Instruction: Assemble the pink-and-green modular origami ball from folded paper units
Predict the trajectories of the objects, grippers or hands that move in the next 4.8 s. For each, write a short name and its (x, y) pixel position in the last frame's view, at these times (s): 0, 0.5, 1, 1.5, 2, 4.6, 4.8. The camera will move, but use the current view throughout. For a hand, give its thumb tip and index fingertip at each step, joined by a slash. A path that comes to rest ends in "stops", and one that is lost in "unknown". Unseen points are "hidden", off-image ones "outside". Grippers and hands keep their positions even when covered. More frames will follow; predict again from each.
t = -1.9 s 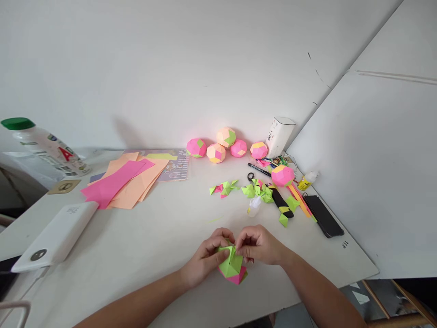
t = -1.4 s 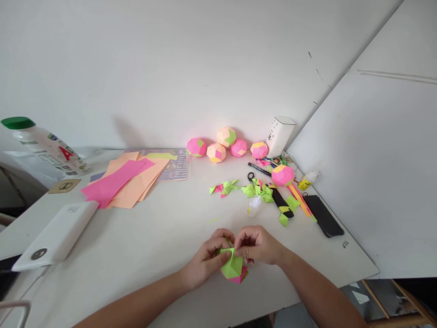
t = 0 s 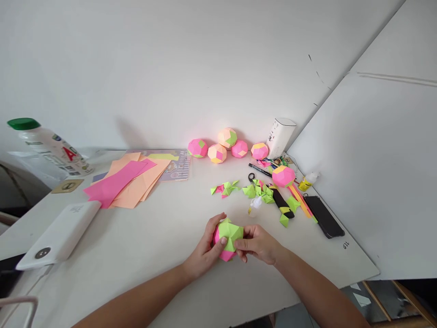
pink-and-green origami ball: (228, 241) (228, 241) (229, 242) (230, 242) (229, 244) (223, 229) (221, 228)
left hand: (224, 236)/(226, 216) (225, 236)/(229, 218) (231, 248)/(232, 220) (235, 260)/(232, 220) (237, 264)/(231, 219) (229, 240)/(221, 209) (229, 238)/(221, 208)
right hand: (235, 243)/(235, 245) (231, 241)/(232, 244) (233, 242)/(236, 241) (235, 237)/(236, 247) (235, 232)/(234, 249) unknown

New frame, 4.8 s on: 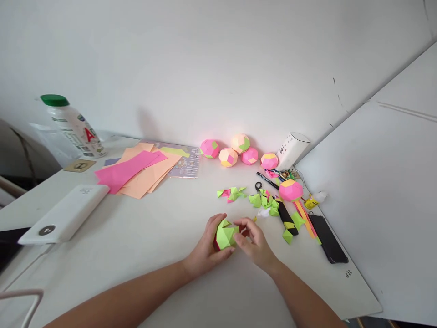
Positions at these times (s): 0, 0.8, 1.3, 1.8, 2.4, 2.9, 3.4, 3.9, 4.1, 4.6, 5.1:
pink-and-green origami ball: (226, 235) (231, 223) (228, 231) (226, 234) (230, 227) (231, 226) (228, 234) (227, 229) (228, 227) (230, 228) (231, 251)
left hand: (232, 247)/(228, 215) (219, 212)/(234, 216) (220, 213)/(229, 217) (219, 213)/(228, 219) (220, 213)/(232, 211) (223, 218)/(233, 211) (221, 218)/(227, 212) (220, 212)/(230, 216) (220, 213)/(232, 218) (221, 222)/(227, 215) (226, 241)/(233, 224)
right hand: (231, 235)/(229, 232) (246, 217)/(239, 217) (243, 221)/(242, 227) (241, 223)/(241, 231) (246, 214)/(236, 218) (246, 212)/(235, 217) (243, 220)/(239, 230) (241, 233)/(230, 217) (237, 229)/(230, 217) (239, 228)/(234, 216) (235, 233)/(229, 223)

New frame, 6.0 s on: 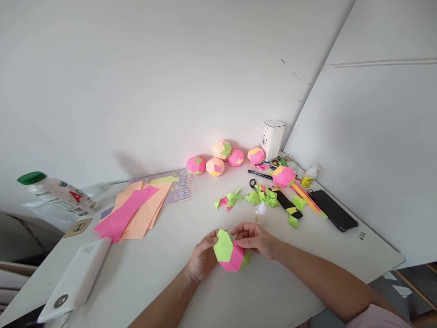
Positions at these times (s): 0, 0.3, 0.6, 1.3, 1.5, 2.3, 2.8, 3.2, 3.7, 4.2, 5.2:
pink-and-green origami ball: (231, 252) (231, 252) (230, 253) (224, 257) (223, 258) (219, 275) (222, 271) (221, 271) (221, 272) (227, 273) (230, 270)
small folded green paper unit: hidden hidden hidden hidden hidden (232, 213) (237, 248) stops
clear glue bottle with white nozzle: (259, 212) (259, 212) (259, 212) (259, 212) (259, 212) (259, 212) (259, 212) (259, 212) (260, 207) (261, 216) (261, 226)
left hand: (220, 237)/(222, 242) (222, 234)/(225, 243) (223, 235)/(224, 244) (220, 231)/(219, 247) (220, 233)/(220, 249) (217, 244)/(220, 257) (218, 243)/(223, 255) (218, 243)/(223, 255) (218, 245)/(219, 255) (223, 247)/(216, 259) (224, 248)/(219, 259)
right hand: (238, 243)/(233, 235) (237, 245)/(236, 238) (236, 248)/(235, 240) (239, 229)/(231, 224) (235, 211)/(225, 203) (232, 212)/(228, 212) (238, 245)/(236, 249) (252, 224)/(259, 237) (253, 213)/(255, 203) (259, 222)/(260, 212) (254, 222)/(258, 220)

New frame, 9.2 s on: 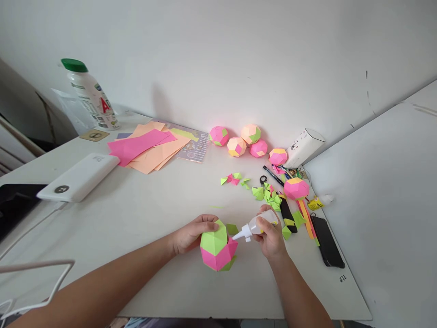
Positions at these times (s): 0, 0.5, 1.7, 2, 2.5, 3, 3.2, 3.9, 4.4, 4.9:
small folded green paper unit: (231, 230) (231, 230) (231, 230) (231, 230) (231, 230) (231, 230) (231, 230) (232, 230) (233, 221) (238, 223)
clear glue bottle with white nozzle: (260, 223) (260, 223) (259, 224) (262, 222) (260, 221) (253, 211) (249, 211) (244, 215) (246, 213) (251, 212)
right hand: (258, 216)/(261, 212) (258, 216)/(258, 213) (257, 218)/(257, 216) (260, 216)/(261, 214) (269, 207)/(262, 209) (261, 207)/(256, 212) (257, 207)/(250, 211) (249, 210)/(243, 213) (252, 208)/(248, 211) (258, 207)/(252, 211)

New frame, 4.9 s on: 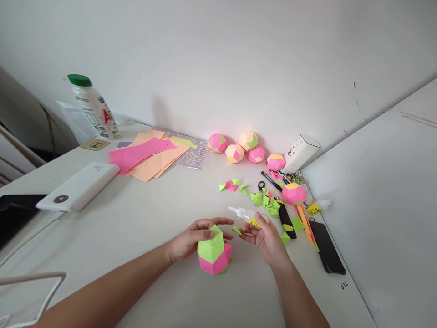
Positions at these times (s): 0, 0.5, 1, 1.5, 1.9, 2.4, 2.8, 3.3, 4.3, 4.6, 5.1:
small folded green paper unit: (236, 230) (234, 230) (235, 231) (235, 232) (235, 232) (234, 230) (234, 228) (233, 228) (233, 232) (233, 237) (232, 241)
clear glue bottle with white nozzle: (249, 218) (258, 216) (262, 225) (262, 227) (262, 230) (263, 224) (263, 222) (259, 222) (252, 213) stops
right hand: (256, 212)/(250, 217) (261, 214)/(262, 213) (261, 222)/(263, 219) (260, 226)/(263, 223) (258, 228)/(263, 225) (264, 219)/(264, 216) (265, 217)/(264, 215) (262, 216)/(260, 215) (250, 222)/(259, 217) (246, 220)/(258, 218) (247, 218)/(254, 205)

